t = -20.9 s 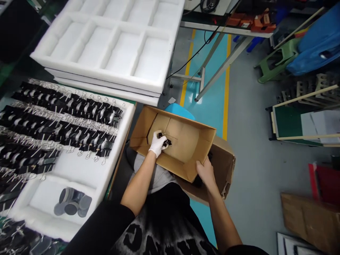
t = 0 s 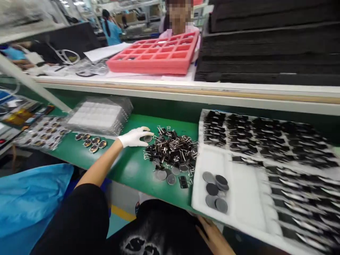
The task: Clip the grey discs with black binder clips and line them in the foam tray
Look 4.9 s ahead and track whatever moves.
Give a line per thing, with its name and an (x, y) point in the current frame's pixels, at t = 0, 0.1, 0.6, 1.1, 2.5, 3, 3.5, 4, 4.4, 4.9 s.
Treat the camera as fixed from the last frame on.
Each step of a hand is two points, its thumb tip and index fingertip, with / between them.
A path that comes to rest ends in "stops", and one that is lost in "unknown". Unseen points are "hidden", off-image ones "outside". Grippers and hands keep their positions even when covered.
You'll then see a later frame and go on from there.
grey disc: (147, 138) (146, 139) (146, 138) (145, 138) (182, 142) (185, 144) (207, 132) (198, 146) (197, 151) (214, 147)
black binder clip: hidden hidden hidden (180, 128) (194, 145) (193, 145) (206, 139) (206, 150) (207, 153) (225, 148)
black binder clip: hidden hidden hidden hidden hidden hidden hidden hidden (182, 150) (194, 152)
left hand: (147, 146)/(153, 137) (150, 143)/(153, 138) (150, 141)/(150, 127) (147, 142)/(145, 136) (186, 146)/(180, 137) (188, 149)/(182, 139) (164, 121)/(156, 126) (178, 127)/(166, 135) (179, 154)/(169, 150) (184, 153)/(174, 148)
right hand: (197, 230)/(193, 217) outside/(198, 239) (196, 145)/(192, 142) (178, 124)/(182, 128) (198, 145)/(196, 142) (197, 144)/(195, 144) (205, 141)/(209, 140) (198, 151)/(194, 145) (198, 156)/(193, 150) (214, 150)/(211, 144)

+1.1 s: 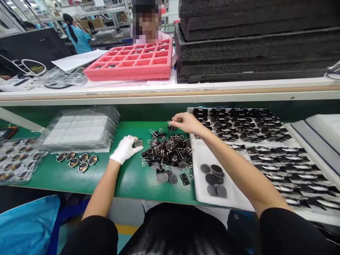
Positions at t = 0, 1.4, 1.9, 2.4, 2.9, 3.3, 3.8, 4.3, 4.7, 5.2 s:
grey disc: (138, 144) (177, 141) (180, 142) (197, 127) (193, 142) (193, 147) (206, 140) (202, 152) (204, 149) (214, 151)
black binder clip: (172, 127) (188, 141) (188, 142) (198, 134) (201, 144) (202, 147) (215, 139) (212, 150) (217, 146) (227, 151)
black binder clip: hidden hidden hidden hidden hidden (179, 149) (190, 147) (196, 159) (197, 154) (204, 153)
left hand: (141, 147)/(138, 142) (182, 144)/(174, 136) (184, 146)/(177, 138) (156, 123)/(148, 129) (171, 127)/(161, 137) (177, 153)/(167, 151) (181, 151)/(171, 149) (189, 163)/(179, 164) (189, 155)/(184, 157) (197, 154)/(190, 159)
right hand: (169, 124)/(174, 127) (192, 140)/(189, 138) (191, 140)/(188, 140) (198, 136)/(200, 135) (194, 146)/(189, 141) (195, 151)/(189, 146) (207, 143)/(203, 138) (207, 155)/(202, 153) (210, 152)/(206, 149) (215, 154)/(214, 153)

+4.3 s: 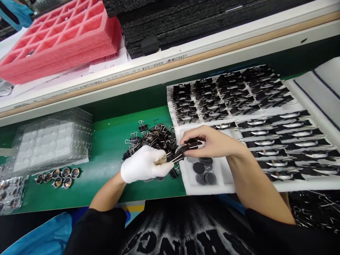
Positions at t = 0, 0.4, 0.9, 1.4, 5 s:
grey disc: (182, 149) (182, 145) (192, 150) (239, 164) hidden
black binder clip: (192, 145) (196, 142) (206, 149) (245, 168) hidden
black binder clip: (176, 157) (175, 151) (181, 153) (233, 161) hidden
cluster of round metal watch cases: (59, 177) (59, 177) (59, 177) (59, 177) (98, 169)
left hand: (168, 163)/(156, 169) (166, 156)/(161, 159) (171, 158)/(166, 163) (235, 164)/(224, 171) (114, 163)/(107, 158)
right hand: (186, 153)/(181, 149) (187, 152)/(183, 148) (192, 155)/(191, 154) (248, 170)/(247, 162) unknown

